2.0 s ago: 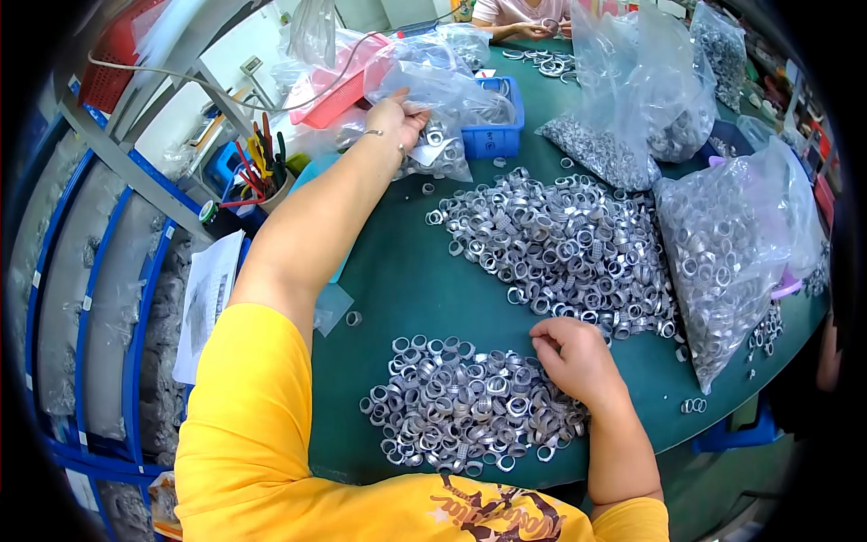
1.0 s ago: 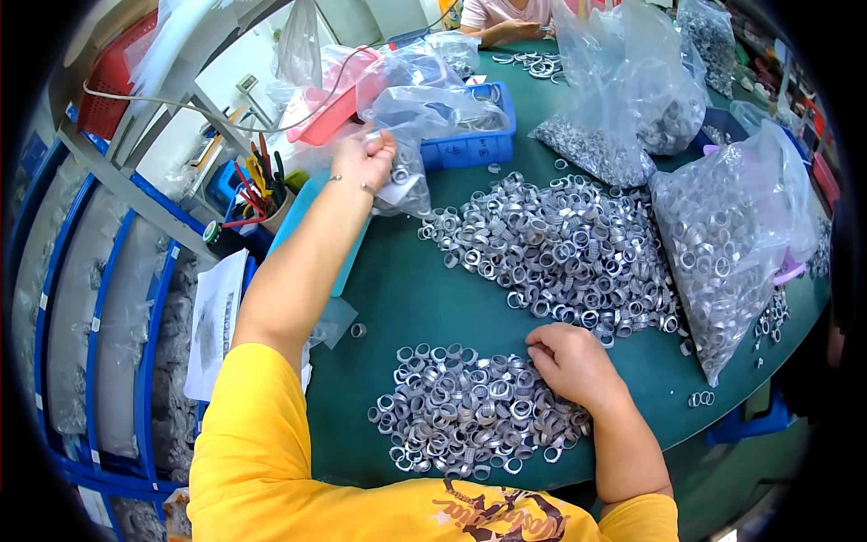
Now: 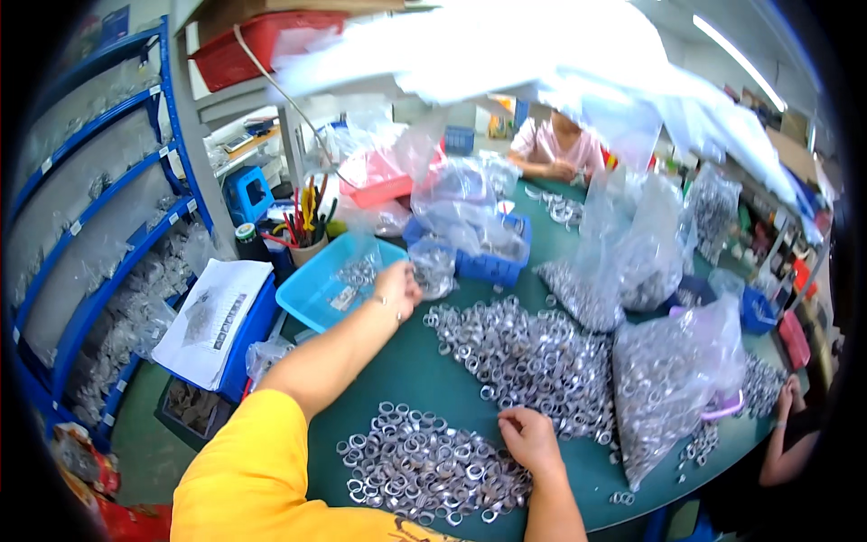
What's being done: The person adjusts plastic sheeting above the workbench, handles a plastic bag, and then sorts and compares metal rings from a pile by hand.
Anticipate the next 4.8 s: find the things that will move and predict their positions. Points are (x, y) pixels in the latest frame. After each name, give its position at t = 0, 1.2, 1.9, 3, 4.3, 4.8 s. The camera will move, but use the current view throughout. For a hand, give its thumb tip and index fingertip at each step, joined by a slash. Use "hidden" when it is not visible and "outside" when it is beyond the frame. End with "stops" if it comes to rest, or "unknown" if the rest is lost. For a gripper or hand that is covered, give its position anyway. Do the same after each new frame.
white translucent plastic sheeting: (515, 47) (526, 58) (476, 59) (477, 36) (441, 33) (428, 5)
left hand: (410, 259)/(402, 269) (480, 461)/(485, 434) (494, 471)/(486, 450) (492, 470)/(489, 447) stops
right hand: (503, 422)/(504, 416) (474, 8)/outside (465, 1)/outside outside outside outside

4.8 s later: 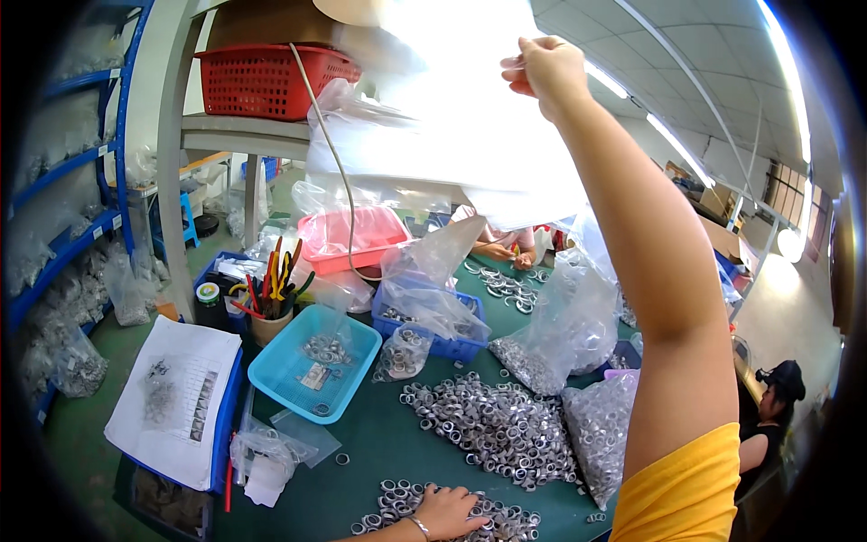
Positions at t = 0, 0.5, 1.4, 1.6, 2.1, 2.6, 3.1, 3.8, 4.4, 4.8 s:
white translucent plastic sheeting: (461, 95) (486, 103) (480, 142) (520, 156) (586, 188) stops
right hand: (524, 42)/(518, 48) (566, 51)/(558, 41) (415, 107)/(411, 101) (413, 113)/(406, 104) (700, 231)/(700, 224) (668, 213)/(678, 201) (670, 206)/(672, 204) (654, 203)/(658, 195) (665, 189)/(671, 183) (677, 186)/(682, 190)

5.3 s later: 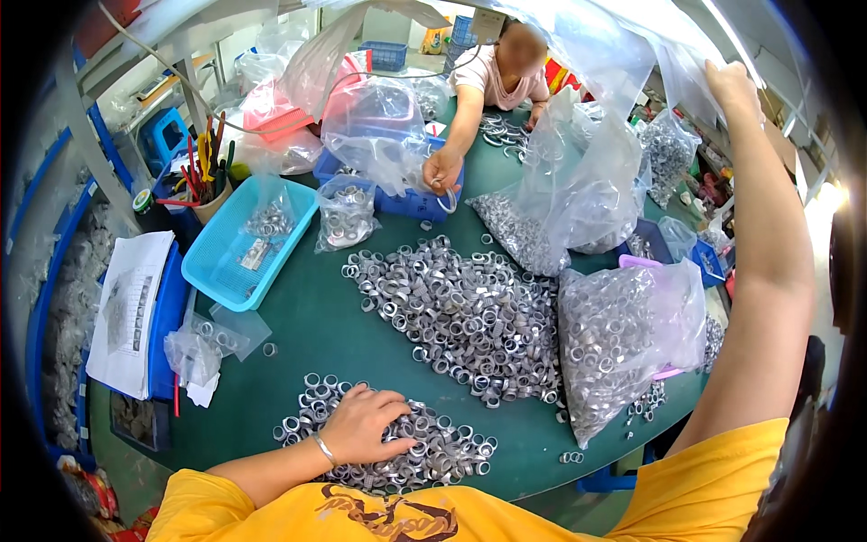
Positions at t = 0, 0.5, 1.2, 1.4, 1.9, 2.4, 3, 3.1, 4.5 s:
open silver metal bangle: (447, 201) (447, 201) (447, 201) (447, 201) (478, 168) (461, 206) (396, 325) (395, 325) (493, 167)
left hand: (411, 443)/(405, 413) (411, 443)/(405, 413) (413, 442)/(407, 412) (410, 442)/(404, 412) (415, 441)/(408, 414) (410, 433)/(405, 407) (396, 316)/(413, 331) (392, 314)/(411, 331) (419, 401)/(414, 379)
right hand: (710, 62)/(734, 72) (717, 48)/(729, 49) (717, 28)/(726, 21) (471, 197)/(471, 169) (485, 178)/(482, 181) (495, 213)/(486, 219) (443, 302)/(424, 298) (444, 300)/(424, 298) (514, 168)/(503, 174)

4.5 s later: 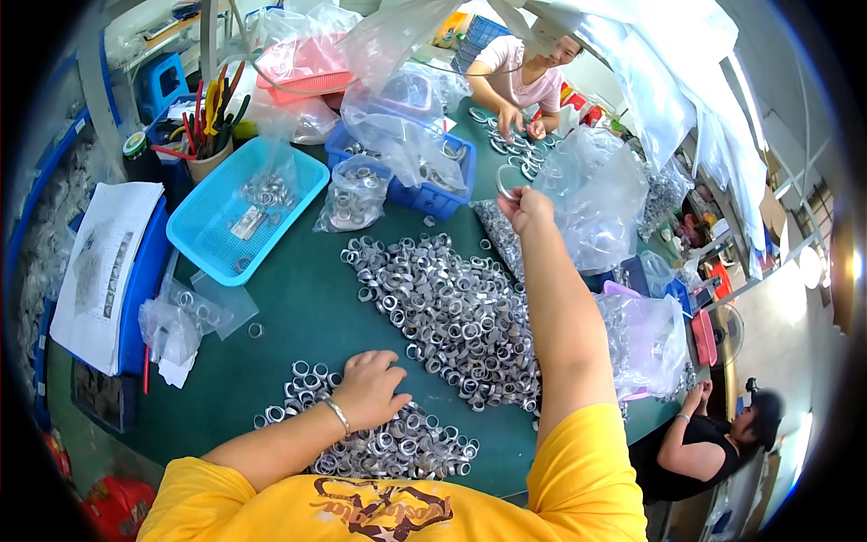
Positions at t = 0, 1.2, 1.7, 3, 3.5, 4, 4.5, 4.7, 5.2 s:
large clear zip bag: hidden hidden hidden (640, 7) (678, 9) (645, 2) outside outside (710, 35)
left hand: (406, 400)/(401, 377) (392, 391)/(387, 379) (399, 398)/(391, 392) (411, 408)/(401, 403) stops
right hand: (521, 183)/(510, 187) (540, 267)/(536, 262) (738, 225)/(734, 216) (692, 18)/(693, 30) (744, 39)/(739, 46) (706, 42)/(707, 36) (701, 9)/(698, 6) (700, 10)/(697, 1) unknown

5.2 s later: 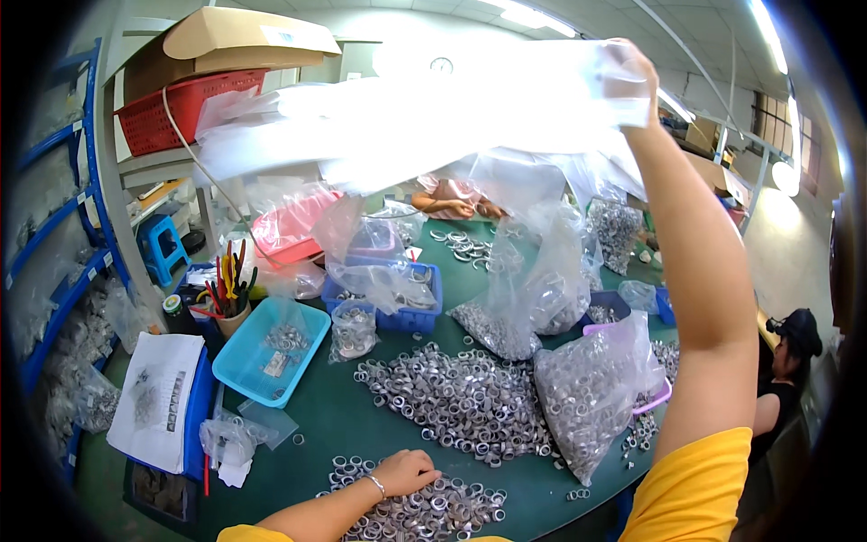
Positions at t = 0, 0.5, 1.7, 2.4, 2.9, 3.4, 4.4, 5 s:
large clear zip bag: (549, 92) (632, 111) (525, 485) (636, 486) (604, 466) (534, 457) (513, 462) (478, 457)
left hand: (440, 476)/(431, 477) (435, 474)/(427, 475) (499, 472)/(463, 485) (573, 492)/(605, 468) (518, 450)/(516, 448) (523, 486)/(524, 480) (473, 411)/(480, 397) (427, 446)/(429, 411)
right hand: (601, 60)/(595, 49) (671, 106)/(664, 107) (565, 479)/(625, 434) (649, 503)/(642, 508) (631, 501)/(629, 505) (520, 502)/(549, 490) (560, 486)/(553, 492) (541, 460)/(545, 430)

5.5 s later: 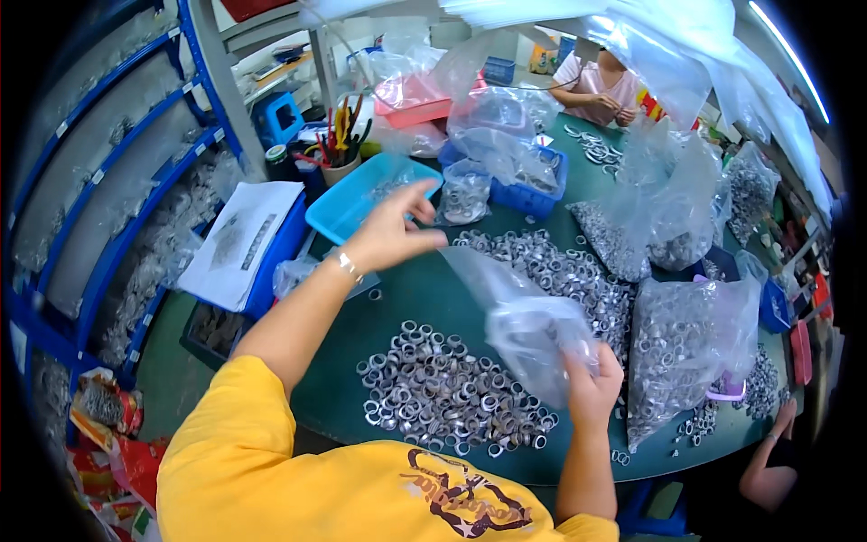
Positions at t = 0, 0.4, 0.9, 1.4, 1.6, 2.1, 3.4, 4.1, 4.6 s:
small clear bag of metal rings: (465, 194) (477, 198) (467, 252) (494, 391) (488, 399) (488, 360) (483, 346) (548, 279) (509, 321)
large clear zip bag: (528, 325) (632, 401) (637, 329) (520, 273) (524, 296) (525, 334) (497, 298) (557, 268) (521, 310)
left hand: (442, 254)/(436, 190) (478, 188)/(461, 177) (434, 184)/(449, 209) (518, 328)/(527, 315) (507, 318)/(514, 320) (477, 336)/(487, 319) (458, 367)/(485, 317) (489, 259)/(476, 190) (476, 287)/(474, 257)
right hand: (566, 358)/(573, 355) (638, 449)/(639, 438) (637, 376)/(649, 366) (517, 370)/(524, 339) (517, 394)/(511, 371) (501, 401)/(539, 363) (478, 387)/(513, 354) (605, 281)/(606, 274) (549, 322)/(572, 294)

